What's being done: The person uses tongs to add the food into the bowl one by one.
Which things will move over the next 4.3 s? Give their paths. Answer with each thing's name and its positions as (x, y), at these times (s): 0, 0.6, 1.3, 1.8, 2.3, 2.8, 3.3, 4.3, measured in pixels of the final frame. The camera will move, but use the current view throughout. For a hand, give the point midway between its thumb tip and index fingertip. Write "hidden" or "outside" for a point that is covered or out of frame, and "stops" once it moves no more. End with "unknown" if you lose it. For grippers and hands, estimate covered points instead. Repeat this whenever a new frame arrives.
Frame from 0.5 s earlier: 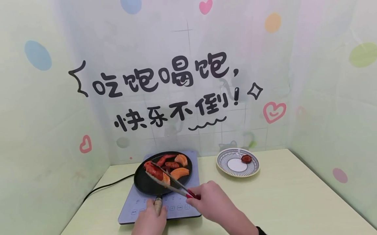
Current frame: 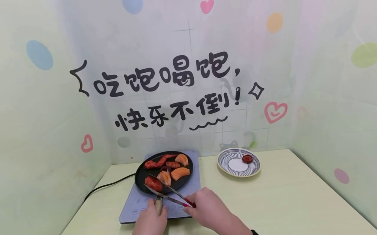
metal tongs with red handles: (176, 197) (179, 194) (224, 156) (239, 154) (249, 157) (259, 159) (263, 166) (263, 171)
right hand: (180, 210) (181, 206) (222, 170) (235, 167) (244, 168) (255, 169) (260, 176) (259, 181)

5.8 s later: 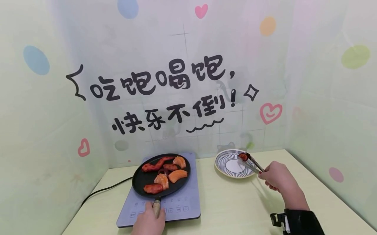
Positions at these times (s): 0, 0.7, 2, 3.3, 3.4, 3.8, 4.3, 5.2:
metal tongs with red handles: (259, 168) (256, 164) (258, 153) (241, 155) (237, 156) (226, 159) (198, 168) (168, 183)
small round red meat piece: (243, 157) (238, 150) (234, 133) (215, 133) (211, 134) (200, 137) (172, 144) (147, 169)
right hand: (255, 179) (252, 174) (253, 165) (237, 167) (235, 169) (224, 173) (197, 182) (170, 196)

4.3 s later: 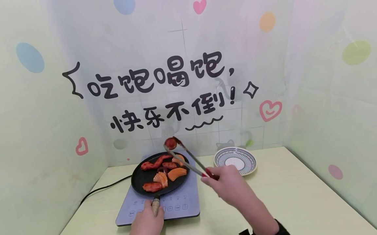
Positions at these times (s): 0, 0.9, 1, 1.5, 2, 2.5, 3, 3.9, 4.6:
metal tongs with red handles: (197, 166) (167, 182) (165, 182) (163, 183) (163, 183) (164, 184) (166, 180) (256, 185) (256, 199)
small round red meat piece: (171, 143) (146, 168) (145, 170) (145, 174) stops
right hand: (196, 180) (169, 195) (168, 195) (166, 194) (166, 194) (167, 195) (168, 195) (254, 196) (252, 210)

